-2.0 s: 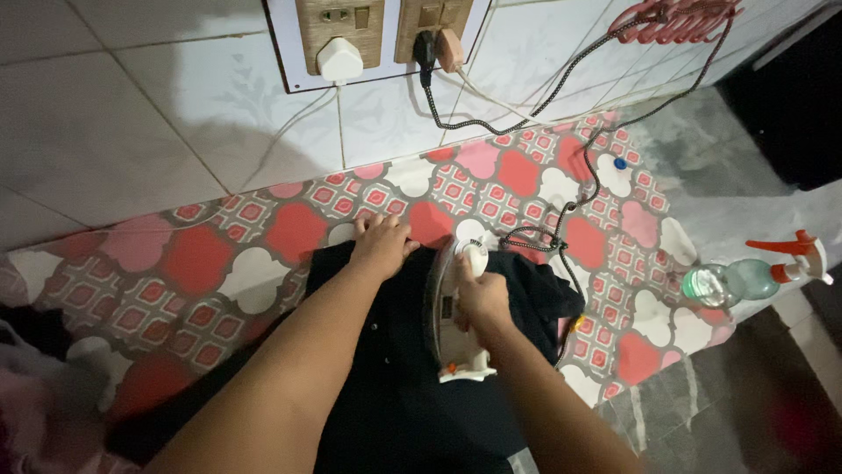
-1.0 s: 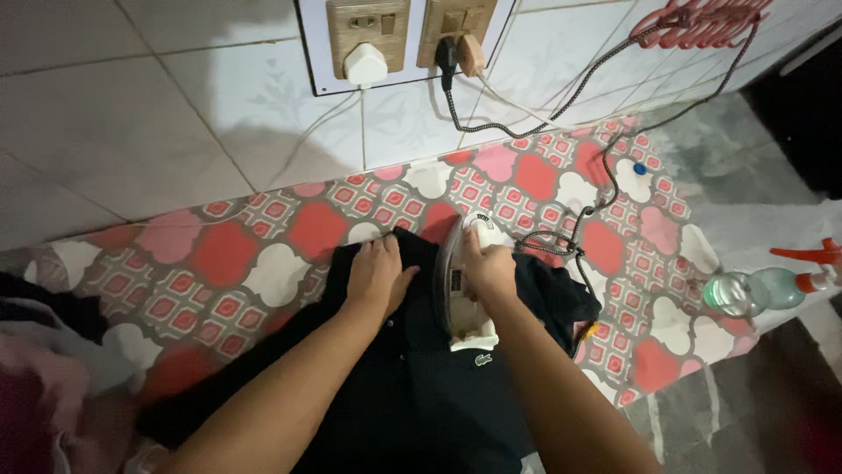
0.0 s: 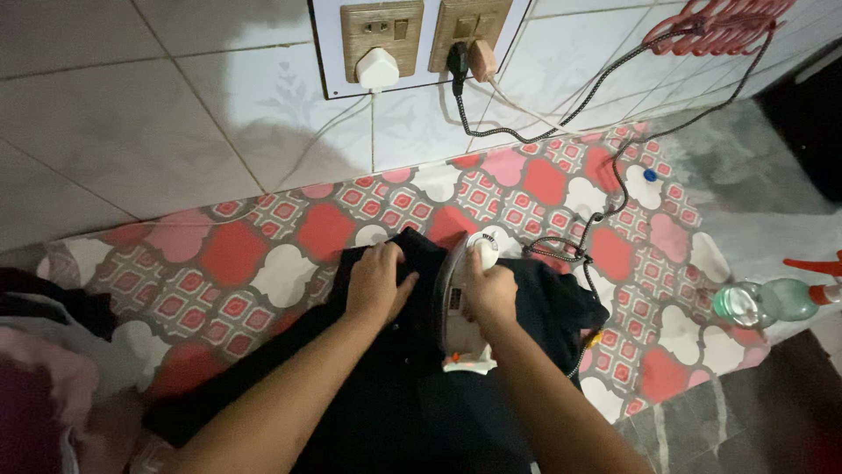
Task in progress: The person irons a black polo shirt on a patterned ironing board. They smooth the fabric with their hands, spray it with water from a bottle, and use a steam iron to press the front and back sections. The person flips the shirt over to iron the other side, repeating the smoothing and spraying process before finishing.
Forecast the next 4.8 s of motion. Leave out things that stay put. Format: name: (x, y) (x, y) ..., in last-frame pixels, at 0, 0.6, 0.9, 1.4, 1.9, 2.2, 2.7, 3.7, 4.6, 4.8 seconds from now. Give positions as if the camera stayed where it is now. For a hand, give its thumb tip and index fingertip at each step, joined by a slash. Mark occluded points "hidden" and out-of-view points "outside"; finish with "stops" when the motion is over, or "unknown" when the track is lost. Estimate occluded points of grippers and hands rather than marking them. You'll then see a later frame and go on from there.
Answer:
white steam iron: (466, 304) (461, 302) (462, 325) (479, 403) (476, 402) (474, 406) (490, 457) outside (524, 418) (526, 411)
left hand: (415, 273)/(398, 260) (406, 325)/(392, 323) (407, 320)/(395, 317) (408, 318)/(395, 306) (408, 321)/(392, 310) (406, 320)/(391, 313) (412, 333)/(396, 318) (436, 442)/(419, 388) (454, 456)/(418, 391) (456, 455)/(419, 390)
right hand: (472, 248)/(470, 287) (462, 244)/(464, 289) (457, 265)/(459, 303) (464, 347)/(479, 388) (459, 350)/(473, 380) (458, 357)/(470, 388) (477, 419)/(485, 445) (502, 460)/outside (509, 367)/(522, 385) (510, 360)/(521, 386)

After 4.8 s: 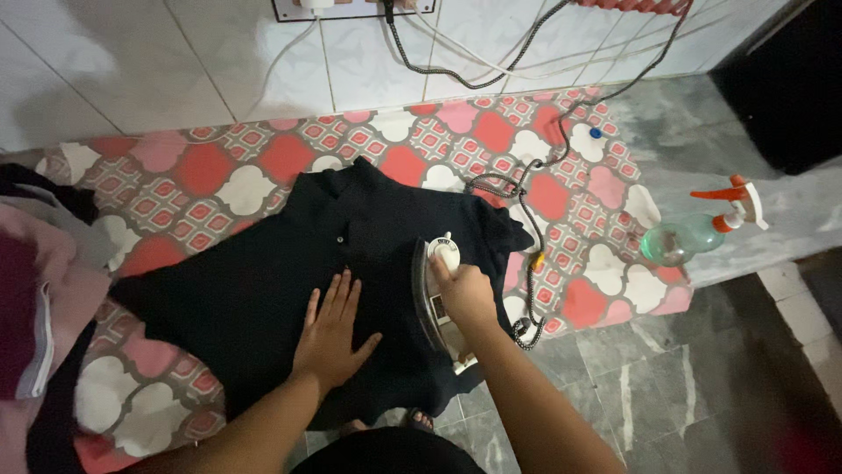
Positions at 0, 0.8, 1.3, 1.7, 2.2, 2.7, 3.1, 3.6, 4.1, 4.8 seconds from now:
white steam iron: (446, 305) (471, 313) (470, 300) (484, 351) (459, 354) (399, 333) (387, 302) (381, 279) (392, 304) (387, 306)
left hand: (380, 335)/(355, 281) (382, 338)/(356, 283) (382, 338)/(356, 284) (381, 344)/(355, 288) (351, 303)/(345, 269) (336, 274)/(339, 249) (335, 240)/(335, 230) (333, 220)/(345, 216) (332, 252)/(333, 222) (327, 260)/(329, 224)
right hand: (432, 259)/(447, 289) (462, 267)/(479, 298) (460, 252)/(472, 284) (470, 304)/(486, 344) (448, 310)/(459, 336) (379, 295)/(394, 331) (371, 261)/(385, 297) (363, 239)/(383, 269) (378, 266)/(389, 296) (374, 270)/(385, 301)

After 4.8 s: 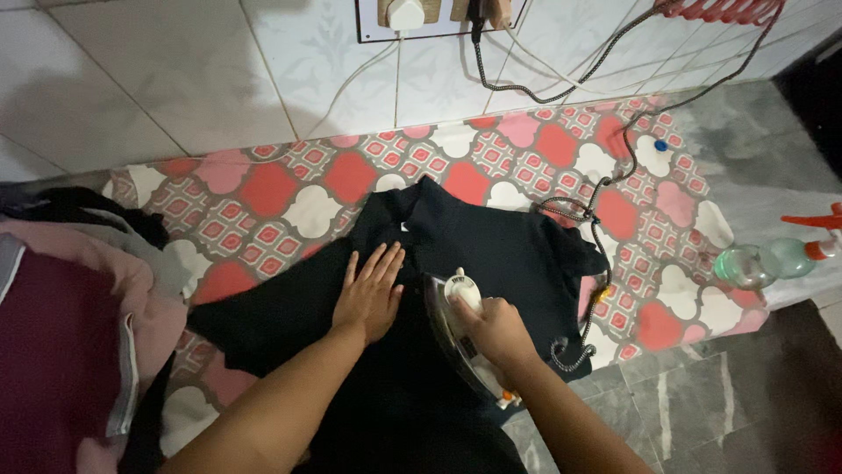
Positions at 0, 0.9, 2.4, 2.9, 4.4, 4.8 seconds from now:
white steam iron: (470, 337) (471, 329) (453, 405) (410, 398) (389, 358) (393, 349)
black polo shirt: (405, 323) (405, 323) (405, 323) (405, 323) (419, 315) (424, 322)
left hand: (400, 286)/(400, 248) (406, 288)/(409, 253) (351, 339)/(337, 291) (344, 335)/(335, 288) (381, 237)/(391, 215) (392, 241)/(398, 224)
right hand: (455, 300)/(464, 331) (457, 284)/(471, 314) (428, 363)/(442, 380) (391, 352)/(406, 386) (378, 313)/(392, 353) (380, 300)/(390, 341)

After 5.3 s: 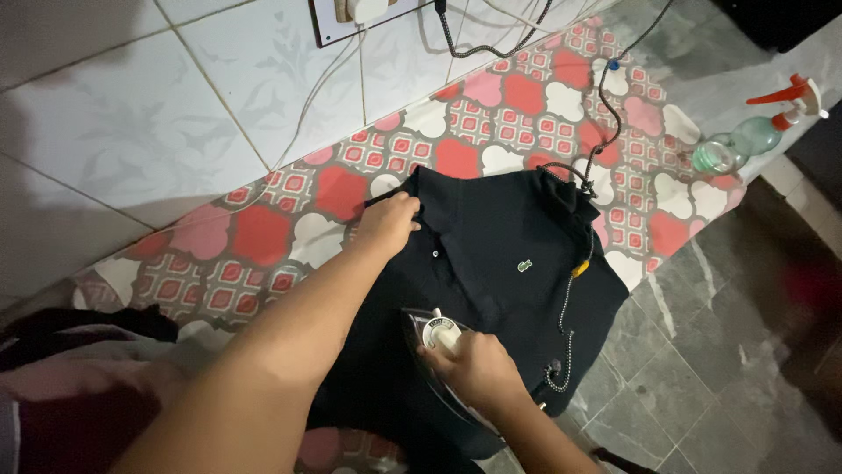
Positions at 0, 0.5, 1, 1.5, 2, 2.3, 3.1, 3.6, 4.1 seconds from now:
white steam iron: (460, 371) (457, 346) (452, 345) (445, 362) (407, 316) (393, 303) (398, 327) (366, 288) (390, 333)
left hand: (416, 223)/(413, 211) (416, 227)/(406, 203) (371, 274)/(369, 257) (361, 268)/(370, 254) (343, 270)/(333, 257) (331, 301)/(315, 291) (317, 293)/(307, 301) (314, 293)/(308, 297) (301, 322)/(286, 322)
right hand: (422, 352)/(455, 370) (429, 297)/(449, 332) (420, 295)/(448, 333) (411, 320)/(436, 349) (369, 279)/(397, 301) (353, 268)/(388, 279) (356, 299)/(393, 314) (321, 259)/(362, 273) (344, 313)/(380, 323)

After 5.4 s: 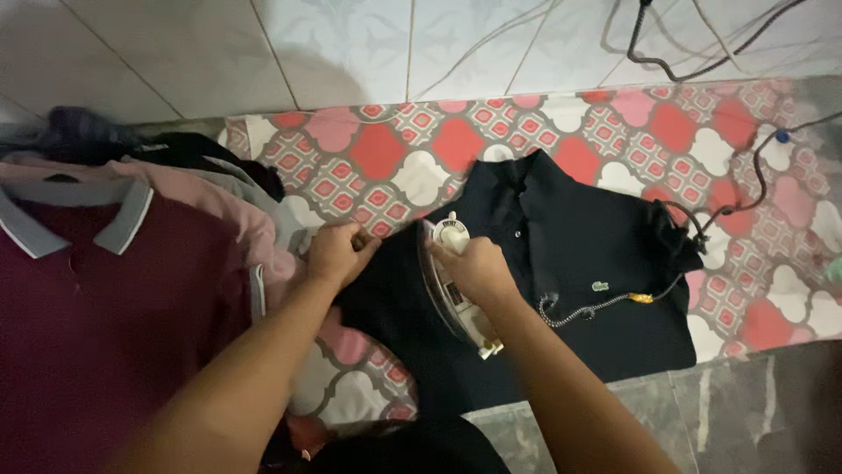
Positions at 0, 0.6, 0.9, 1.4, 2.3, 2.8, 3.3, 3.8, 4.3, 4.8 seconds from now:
white steam iron: (459, 287) (477, 352) (482, 389) (493, 419) (532, 371) (552, 405) (581, 418) (626, 413) (671, 390) (698, 392)
left hand: (379, 241)/(366, 242) (413, 327)/(413, 289) (407, 327)/(413, 289) (405, 327)/(412, 291) (432, 321)/(430, 278) (508, 318)/(510, 265) (509, 318)/(510, 264) (507, 318)/(509, 265) (508, 320)/(505, 268) (558, 310)/(527, 261)
right hand: (432, 247)/(457, 268) (449, 316)/(478, 353) (456, 367)/(478, 403) (454, 410)/(488, 434) (510, 336)/(523, 360) (529, 378)/(553, 400) (574, 385)/(588, 410) (627, 371)/(639, 410) (667, 352)/(685, 376) (698, 363)/(715, 383)

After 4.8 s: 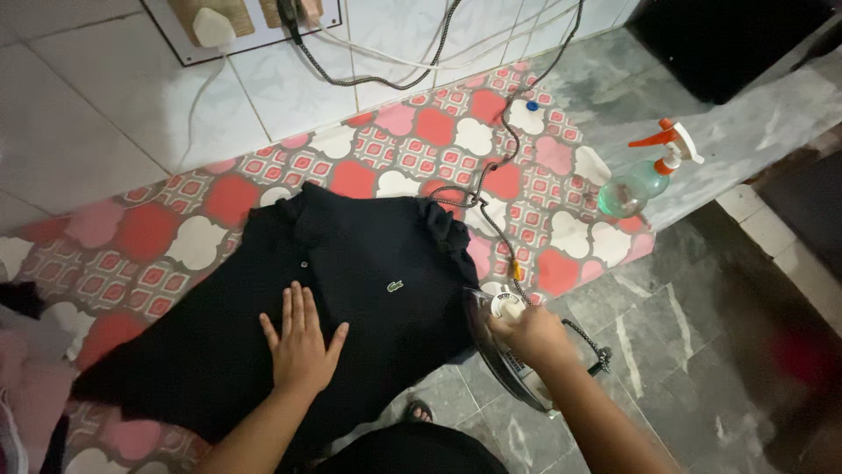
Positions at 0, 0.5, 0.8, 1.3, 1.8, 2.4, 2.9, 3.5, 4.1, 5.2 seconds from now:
white steam iron: (513, 346) (539, 311) (539, 276) (534, 223) (537, 193) (536, 190) (548, 181) stops
black polo shirt: (316, 323) (316, 323) (316, 323) (316, 323) (316, 323) (316, 323) (322, 321) (277, 338) (272, 408) (231, 137)
left hand: (345, 324)/(303, 290) (344, 322)/(303, 288) (346, 320)/(303, 285) (343, 321)/(301, 287) (343, 328)/(298, 295) (344, 320)/(302, 283) (342, 320)/(295, 284) (330, 334)/(305, 285) (320, 358)/(337, 327) outside
right hand: (491, 320)/(521, 332) (516, 276)/(544, 287) (516, 236)/(551, 251) (507, 181)/(545, 174) (512, 150)/(523, 129) (513, 149)/(519, 134) (441, 247)/(466, 246) (387, 325)/(380, 299) (381, 391)/(393, 344) (571, 45)/(617, 3)

